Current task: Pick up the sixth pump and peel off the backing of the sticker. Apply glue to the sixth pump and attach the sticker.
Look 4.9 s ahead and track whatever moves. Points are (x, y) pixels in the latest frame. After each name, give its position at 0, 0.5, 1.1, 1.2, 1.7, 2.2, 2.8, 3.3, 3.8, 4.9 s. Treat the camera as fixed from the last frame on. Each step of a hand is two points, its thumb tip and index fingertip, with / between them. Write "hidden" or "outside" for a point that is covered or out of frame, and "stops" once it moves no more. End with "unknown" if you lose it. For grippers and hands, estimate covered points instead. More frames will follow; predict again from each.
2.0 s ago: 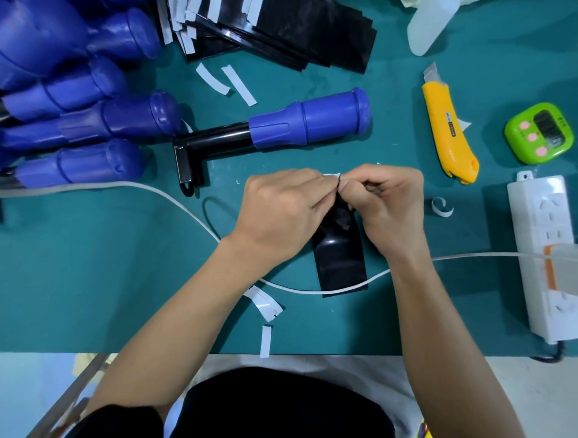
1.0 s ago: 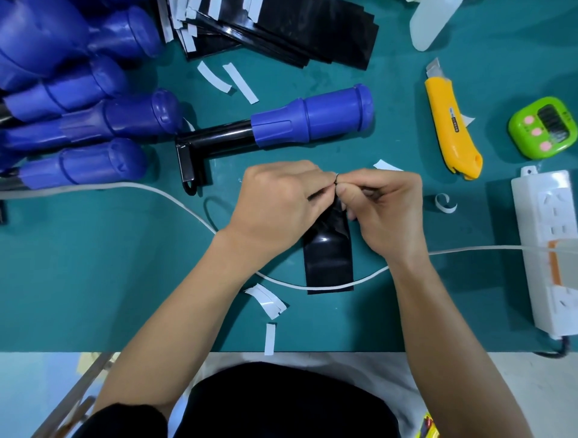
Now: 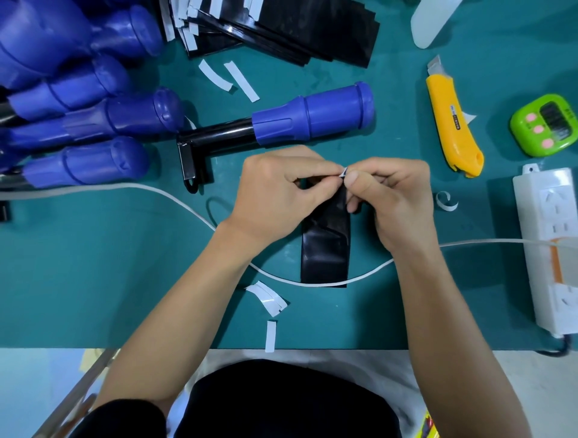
blue and black hand pump: (277, 126) (277, 126) (277, 126) (277, 126) (277, 126) (277, 126) (277, 126) (277, 126) (277, 126) (284, 144)
black ProTaper sticker: (326, 229) (323, 229) (317, 235) (317, 234) (320, 228) (323, 224) (346, 202) (345, 200) (352, 184) (383, 181)
white backing strip: (342, 172) (345, 171) (321, 161) (321, 161) (336, 162) (334, 158) (177, 46) (231, 102) stops
left hand: (331, 173)/(334, 168) (332, 167)/(335, 163) (325, 165)/(327, 169) (322, 166)/(327, 171) (341, 171)/(341, 158) (324, 161)/(336, 157) (207, 86)/(192, 62) (283, 133)/(286, 136) (330, 172)/(337, 155) (305, 142)/(305, 124)
right hand: (344, 173)/(338, 179) (346, 177)/(338, 178) (346, 180)/(333, 183) (345, 181)/(333, 185) (347, 178)/(336, 181) (351, 176)/(342, 171) (380, 165)/(377, 169) (378, 162)/(377, 166) (371, 159)/(376, 143) (396, 153)/(383, 151)

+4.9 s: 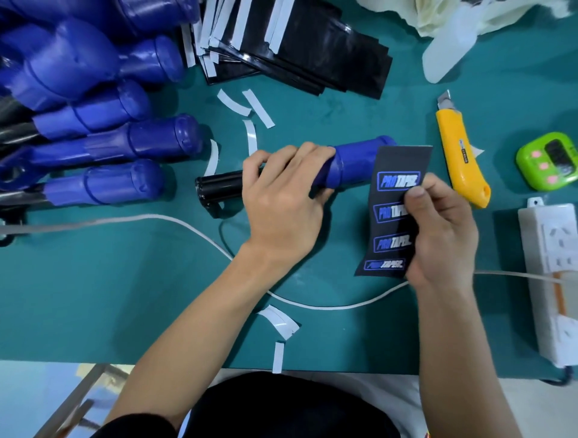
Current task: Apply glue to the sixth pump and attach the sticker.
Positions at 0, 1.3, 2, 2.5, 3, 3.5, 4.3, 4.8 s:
black ProTaper sticker: (393, 212) (370, 221) (372, 221) (371, 222) (363, 214) stops
left hand: (317, 169)/(319, 154) (312, 177)/(325, 156) (300, 176)/(333, 162) (304, 176)/(331, 164) (304, 177)/(332, 164) (306, 174)/(333, 164) (308, 171)/(346, 152) (308, 172)/(343, 151)
right hand: (406, 186)/(394, 186) (384, 189)/(368, 198) (382, 188)/(367, 194) (384, 189)/(369, 197) (415, 181)/(420, 170) (381, 147)/(384, 121) (375, 146)/(381, 123) (388, 148)/(382, 121)

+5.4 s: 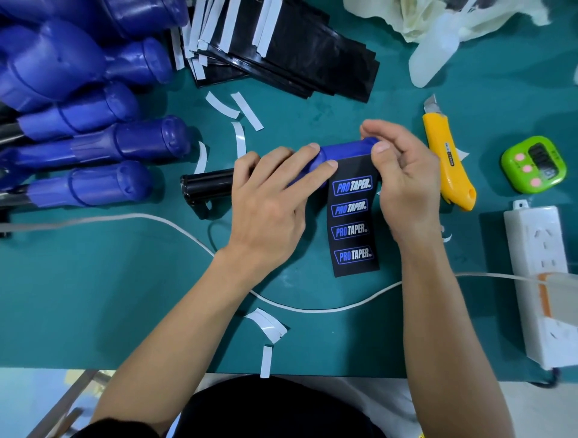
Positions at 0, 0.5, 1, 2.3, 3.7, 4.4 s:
blue and black hand pump: (283, 171) (284, 172) (282, 166) (303, 168) (352, 228) (378, 242)
black ProTaper sticker: (351, 216) (353, 216) (343, 203) (366, 158) (390, 176) (379, 185)
left hand: (297, 169)/(320, 159) (297, 179)/(315, 134) (291, 172)/(291, 139) (318, 180)/(305, 139) (348, 213)/(364, 246) (386, 228)/(384, 221)
right hand: (381, 143)/(367, 128) (377, 144)/(363, 133) (371, 144)/(380, 124) (383, 160)/(385, 160) (439, 108)/(430, 160) (368, 125)/(366, 152)

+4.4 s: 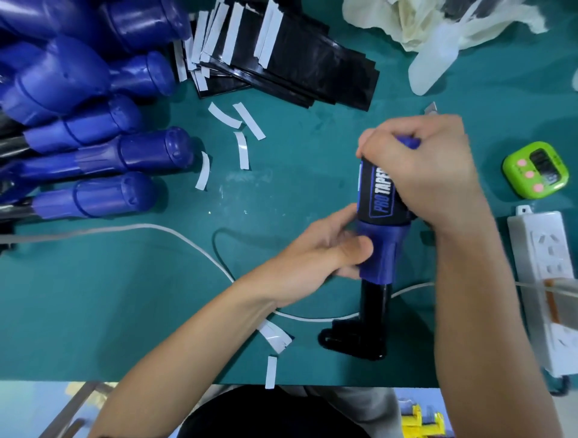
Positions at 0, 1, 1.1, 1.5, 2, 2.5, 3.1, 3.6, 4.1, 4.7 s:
blue and black hand pump: (381, 248) (343, 173) (337, 160) (330, 164) (340, 159) (360, 171) (361, 170) (363, 171) (363, 172) (357, 174)
black ProTaper sticker: (381, 191) (256, 174) (258, 163) (270, 160) (287, 149) (302, 169) (294, 173) stops
left hand: (390, 235)/(386, 227) (308, 193)/(295, 166) (298, 194)/(286, 167) (280, 207)/(273, 145) (290, 186)/(253, 129) (310, 199)/(283, 150) (312, 194)/(286, 157) (315, 197)/(287, 165) (299, 190)/(289, 168) (285, 181)/(286, 159)
right hand: (369, 133)/(368, 159) (391, 194)/(376, 176) (387, 178)/(373, 172) (346, 165)/(357, 162) (362, 171)/(361, 155) (388, 206)/(381, 174) (316, 197)/(329, 172) (319, 184)/(325, 189) (320, 182)/(328, 189) (313, 176)/(319, 150)

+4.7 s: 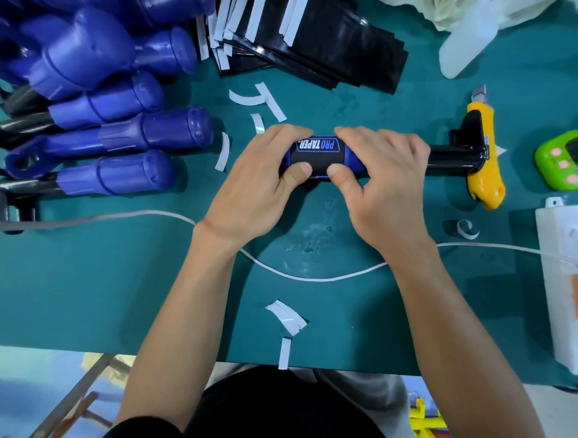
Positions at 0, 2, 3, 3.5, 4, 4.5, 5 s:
translucent white glue bottle: (468, 41) (453, 32) (435, 128) (416, 148) (393, 158) stops
left hand: (306, 164)/(308, 143) (317, 178)/(314, 135) (318, 177)/(317, 133) stops
right hand: (335, 160)/(342, 134) (459, 52)/outside (430, 131)/(419, 118) (384, 141)/(427, 129) (365, 149)/(395, 139) (368, 149)/(396, 142) (365, 152)/(394, 144)

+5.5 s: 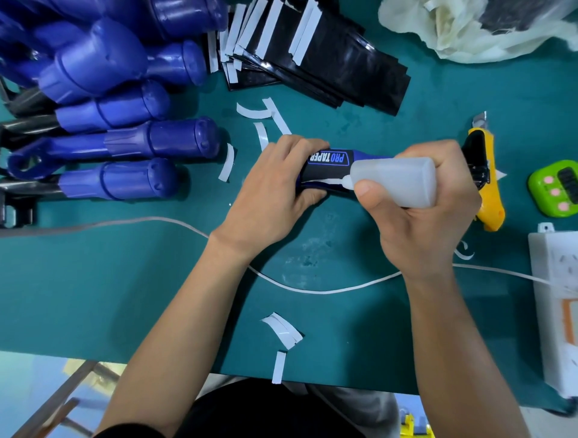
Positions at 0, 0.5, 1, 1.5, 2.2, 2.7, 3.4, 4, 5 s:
translucent white glue bottle: (393, 182) (405, 180) (410, 180) (414, 180) (428, 179) (433, 176) (443, 176) (447, 176) (424, 182)
right hand: (369, 174)/(396, 166) (378, 172)/(408, 167) (382, 173)/(412, 168) (386, 174)/(416, 167) (399, 172)/(426, 170) (404, 169)/(434, 169) (411, 170)/(445, 166) (415, 168)/(449, 166) (397, 172)/(429, 169)

